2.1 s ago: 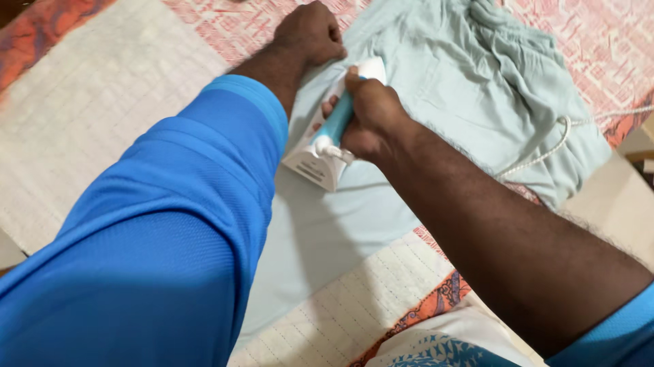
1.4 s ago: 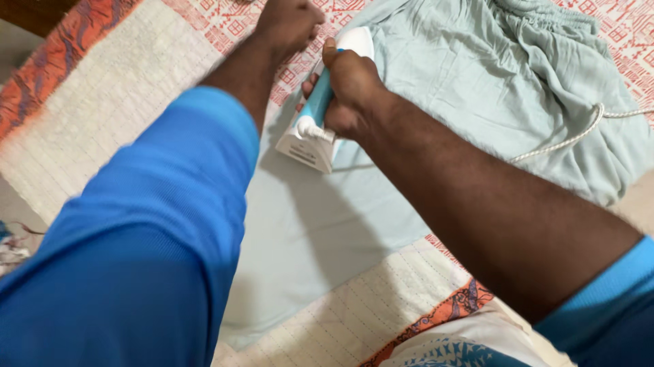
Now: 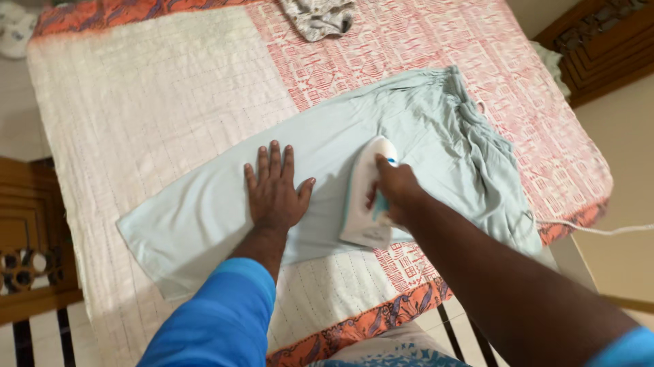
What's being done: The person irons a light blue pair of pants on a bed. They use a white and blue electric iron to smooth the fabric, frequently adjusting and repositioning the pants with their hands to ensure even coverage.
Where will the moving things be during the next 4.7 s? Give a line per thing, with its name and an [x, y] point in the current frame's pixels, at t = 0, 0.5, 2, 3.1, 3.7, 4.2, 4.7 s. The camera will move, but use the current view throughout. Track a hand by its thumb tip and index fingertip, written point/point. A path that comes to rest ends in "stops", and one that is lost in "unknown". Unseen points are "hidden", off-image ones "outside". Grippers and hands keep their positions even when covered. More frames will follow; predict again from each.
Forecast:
white and blue electric iron: [369, 194] [436, 176] [407, 116] [390, 89] [380, 93] [406, 94] [426, 114]
light blue pants: [342, 173] [342, 173] [396, 171] [371, 163] [368, 173] [360, 172] [360, 172]
left hand: [313, 180]/[288, 146] [321, 182]/[297, 148] [398, 70]/[388, 68] [388, 67]/[382, 68] [388, 59]/[385, 68] [361, 65]/[350, 77] [366, 131]/[359, 100]
right hand: [378, 156]/[375, 177] [442, 143]/[444, 175] [434, 79]/[422, 87] [418, 47]/[403, 57] [403, 52]/[390, 64] [436, 57]/[421, 67] [450, 74]/[439, 88]

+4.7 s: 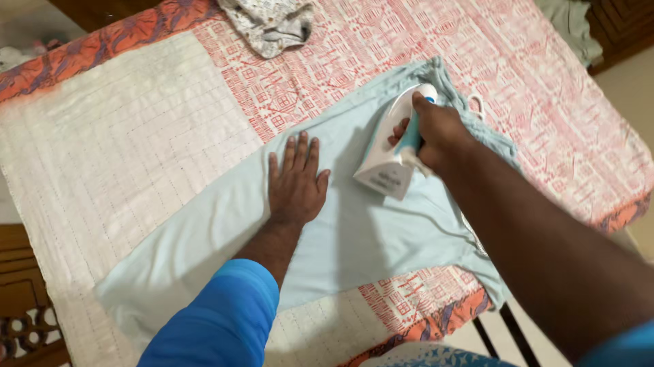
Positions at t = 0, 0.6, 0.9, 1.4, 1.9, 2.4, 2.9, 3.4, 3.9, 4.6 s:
white and blue electric iron: [396, 143] [410, 171] [411, 147] [427, 176] [448, 184] [443, 175] [467, 189] [461, 182] [514, 154] [414, 120]
light blue pants: [332, 214] [347, 205] [344, 210] [349, 210] [350, 203] [348, 203] [342, 206] [343, 202] [340, 204] [359, 188]
left hand: [328, 171]/[315, 138] [355, 133]/[348, 132] [349, 133]/[343, 132] [341, 130]/[335, 130] [334, 121]/[329, 120] [334, 124]/[329, 121] [355, 134]/[339, 126] [331, 137]/[334, 125] [345, 136]/[333, 123] [356, 196]/[344, 164]
right hand: [419, 96]/[409, 110] [431, 131]/[417, 149] [434, 102]/[422, 123] [441, 132]/[432, 155] [456, 149]/[449, 172] [449, 143]/[449, 176] [482, 155]/[479, 184] [466, 147]/[466, 179] [514, 127]/[525, 150] [415, 76]/[414, 93]

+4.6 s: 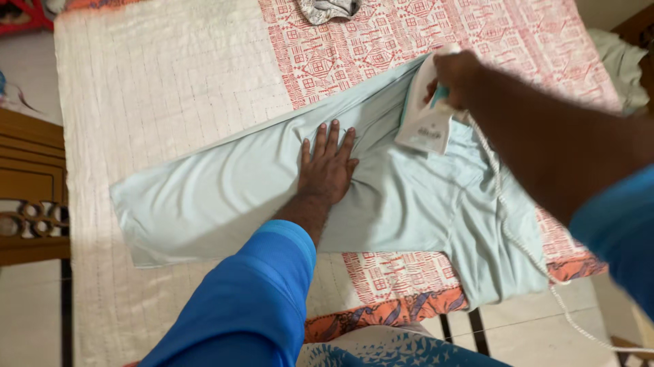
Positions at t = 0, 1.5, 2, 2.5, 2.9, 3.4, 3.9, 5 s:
white and blue electric iron: [429, 104] [635, 93] [518, 94] [485, 108] [523, 110] [604, 112] [489, 106] [599, 117]
light blue pants: [347, 183] [347, 183] [347, 183] [347, 183] [347, 183] [358, 156] [367, 147] [372, 144]
left hand: [356, 163]/[351, 130] [278, 278]/[240, 268] [519, 264]/[506, 215] [502, 279]/[484, 234] [520, 242]/[506, 236] [498, 132]/[504, 125] [505, 138]/[516, 126] [533, 148]/[519, 136]
right hand: [439, 59]/[435, 77] outside [554, 70]/[562, 94] [494, 86]/[517, 106] [538, 86]/[559, 103] [642, 109]/[646, 96] [499, 101]/[508, 86] [652, 138]/outside

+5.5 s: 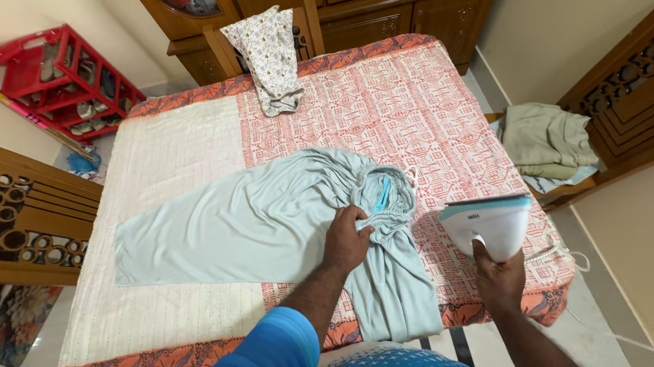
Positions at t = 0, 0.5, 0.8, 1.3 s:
white and blue electric iron: [488, 224] [483, 200] stops
light blue pants: [286, 219] [285, 222] [274, 239] [303, 163]
left hand: [371, 230]/[361, 218] [356, 249]/[346, 231] [377, 271]/[382, 261] [180, 36]/[189, 14]
right hand: [475, 240]/[487, 231] [468, 250]/[506, 235] [406, 293]/[424, 255] [311, 87]/[324, 86]

